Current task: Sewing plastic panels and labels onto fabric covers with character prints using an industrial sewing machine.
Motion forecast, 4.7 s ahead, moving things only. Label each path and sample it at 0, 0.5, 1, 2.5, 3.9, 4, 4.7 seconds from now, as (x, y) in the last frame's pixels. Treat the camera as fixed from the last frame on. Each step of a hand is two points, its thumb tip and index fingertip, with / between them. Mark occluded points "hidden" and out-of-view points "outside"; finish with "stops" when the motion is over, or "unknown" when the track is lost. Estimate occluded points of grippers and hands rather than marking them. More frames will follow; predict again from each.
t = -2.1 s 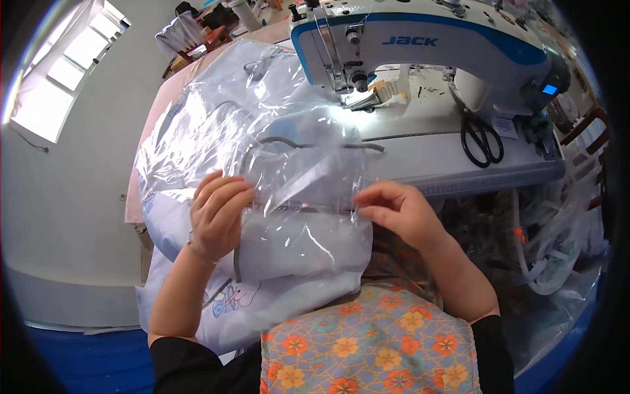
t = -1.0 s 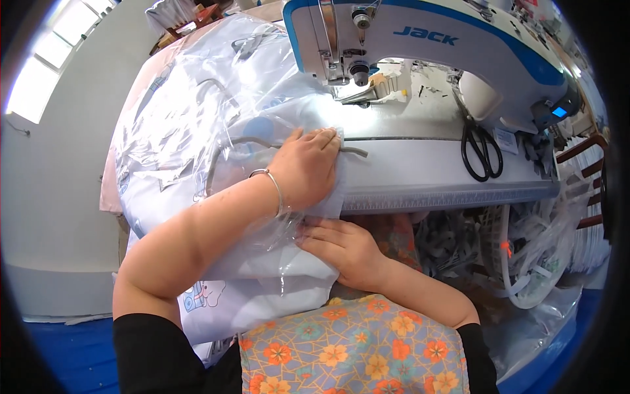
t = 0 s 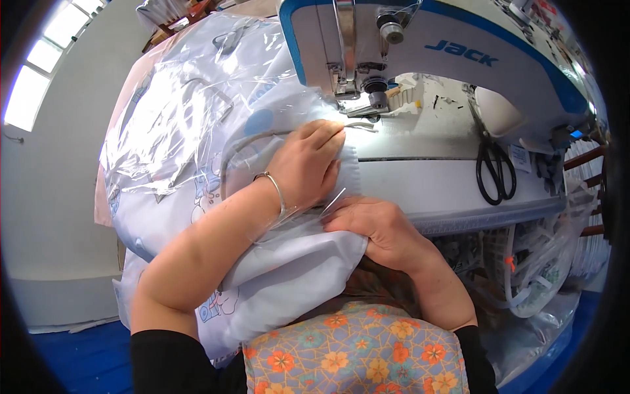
white printed fabric cover with clear plastic panel: (281, 217) (285, 221) (281, 215) (277, 212) (263, 199) (262, 199) (262, 204)
black-handled scissors: (491, 158) (489, 155) (422, 193) (469, 149) stops
left hand: (334, 162)/(346, 133) (339, 161)/(343, 134) (333, 142)/(335, 139) (341, 164)/(343, 129) (340, 174)/(346, 143) (342, 178)/(346, 146) (329, 154)/(341, 142)
right hand: (341, 241)/(330, 229) (476, 187)/(475, 172) (421, 191)/(411, 183) (342, 226)/(330, 208) (354, 234)/(333, 218) (355, 231)/(334, 215) (485, 172)/(486, 145)

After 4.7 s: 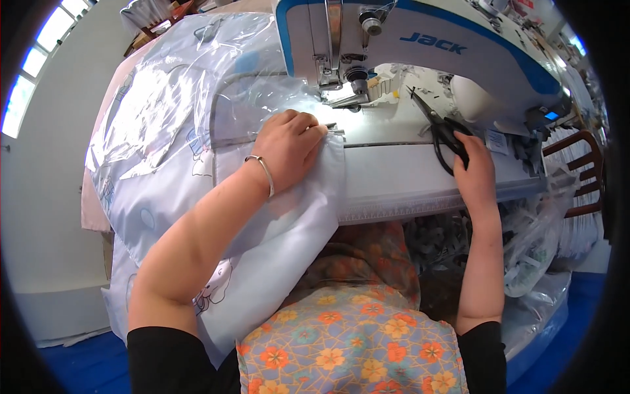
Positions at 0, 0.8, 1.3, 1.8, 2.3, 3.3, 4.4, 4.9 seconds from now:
white printed fabric cover with clear plastic panel: (251, 192) (252, 189) (247, 168) (253, 180) stops
black-handled scissors: (443, 132) (361, 190) (436, 135) (439, 125) stops
white fabric strap: hidden hidden hidden (495, 277) (500, 274) hidden (430, 225) (413, 288)
left hand: (314, 142)/(325, 131) (315, 137)/(321, 131) (301, 131)/(306, 125) (221, 165)/(222, 121) (218, 162)/(216, 111) (182, 152)/(153, 49) (427, 224)/(417, 233) (392, 279)/(383, 289)
right hand: (463, 155)/(462, 130) (339, 170)/(349, 182) (436, 154)/(439, 133) (513, 267)/(513, 272) (532, 254)/(526, 258) unknown

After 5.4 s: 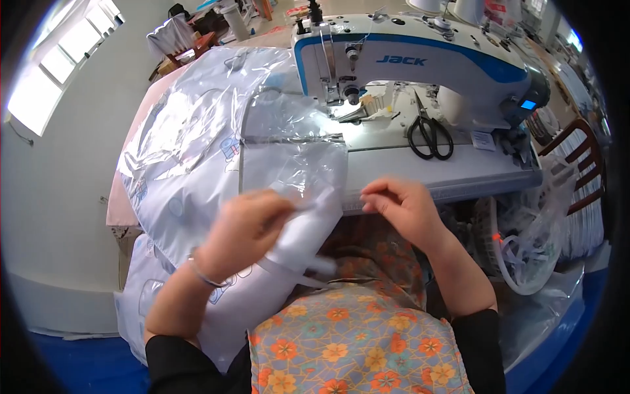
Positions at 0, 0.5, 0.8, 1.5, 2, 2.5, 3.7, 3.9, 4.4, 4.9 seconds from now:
white printed fabric cover with clear plastic panel: (271, 187) (265, 187) (262, 181) (265, 196) (256, 202) (253, 214) (278, 218) (278, 215) (286, 211) (278, 206)
white fabric strap: (295, 246) (246, 228) (250, 218) (202, 200) hidden hidden (221, 203) (229, 201) hidden hidden
left hand: (285, 217)/(291, 211) (269, 161)/(269, 159) (277, 148)/(279, 149) (162, 203)/(166, 196) (264, 207)/(263, 205) (254, 191)/(254, 188) (300, 212)/(305, 201) (285, 202)/(287, 193) (321, 161)/(320, 157) (311, 151)/(314, 148)
right hand: (371, 204)/(362, 200) (310, 167)/(320, 146) (302, 195)/(300, 189) (361, 220)/(353, 205) (308, 245)/(292, 212) (288, 242)/(273, 237) (352, 216)/(342, 192) (347, 215)/(337, 188) (346, 169)/(347, 136) (333, 192)/(328, 174)

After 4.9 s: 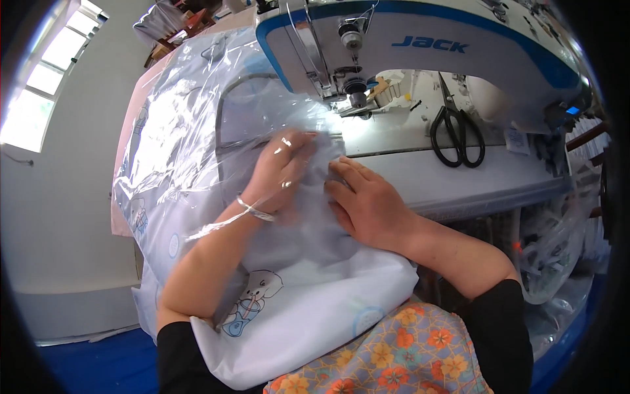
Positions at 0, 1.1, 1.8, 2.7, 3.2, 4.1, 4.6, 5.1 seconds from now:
white printed fabric cover with clear plastic panel: (276, 222) (279, 213) (283, 217) (282, 219) (280, 220) (280, 213) (283, 209) (285, 211)
left hand: (309, 155)/(314, 150) (324, 139)/(322, 133) (323, 140)/(323, 136) (321, 160)/(334, 138) (314, 154)/(329, 136) (320, 159)/(336, 137) (324, 150)/(336, 133) (324, 149)/(336, 124)
right hand: (337, 204)/(331, 183) (338, 217)/(331, 207) (349, 163)/(345, 154) (346, 180)/(338, 162) (353, 196)/(336, 185) (349, 189)/(341, 179) (361, 169)/(353, 158) (353, 136)/(346, 121)

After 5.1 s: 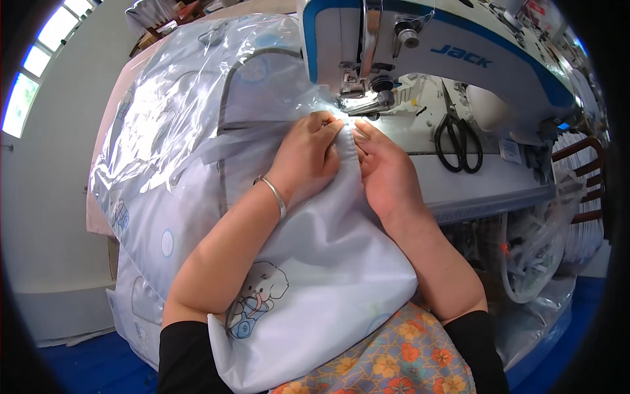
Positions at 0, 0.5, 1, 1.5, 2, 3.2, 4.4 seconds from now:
white printed fabric cover with clear plastic panel: (281, 212) (284, 209) (284, 207) (282, 204) (282, 198) (286, 204) (279, 199)
white fabric strap: (246, 139) (249, 138) (250, 136) (248, 130) (250, 124) (253, 119) (248, 102)
left hand: (326, 148)/(341, 123) (326, 148)/(340, 123) (328, 146)/(343, 120) (333, 147)/(345, 123) (332, 144)/(340, 120) (333, 170)/(340, 157) (339, 157)/(348, 130)
right hand: (363, 135)/(353, 120) (363, 133)/(354, 114) (365, 131)/(355, 111) (360, 135)/(355, 116) (363, 139)/(351, 121) (379, 202)/(361, 191) (368, 202)/(350, 184)

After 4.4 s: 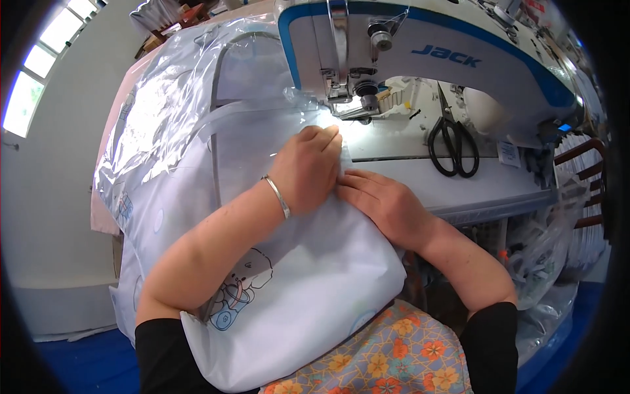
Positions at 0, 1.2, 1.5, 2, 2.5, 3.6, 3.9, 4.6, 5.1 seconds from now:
white printed fabric cover with clear plastic panel: (271, 202) (258, 193) (254, 212) (255, 208) (248, 192) (269, 189) (268, 184) (266, 176) (262, 178)
white fabric strap: (241, 107) (241, 81) (239, 79) (238, 71) (243, 59) (245, 52) (246, 48) (250, 40) (249, 40)
left hand: (331, 161)/(340, 134) (320, 160)/(331, 144) (292, 191)/(297, 168) (256, 178)/(266, 147) (256, 150)/(271, 122) (321, 145)/(330, 140) (321, 139)/(326, 135) (314, 125)/(317, 122) (320, 131)/(319, 129)
right hand: (359, 205)/(340, 188) (344, 187)/(326, 154) (345, 184)/(333, 145) (363, 194)/(362, 161) (350, 215)/(348, 190) (354, 172)/(342, 157) (352, 164)/(341, 148) (342, 161)/(336, 135) (342, 164)/(336, 141)

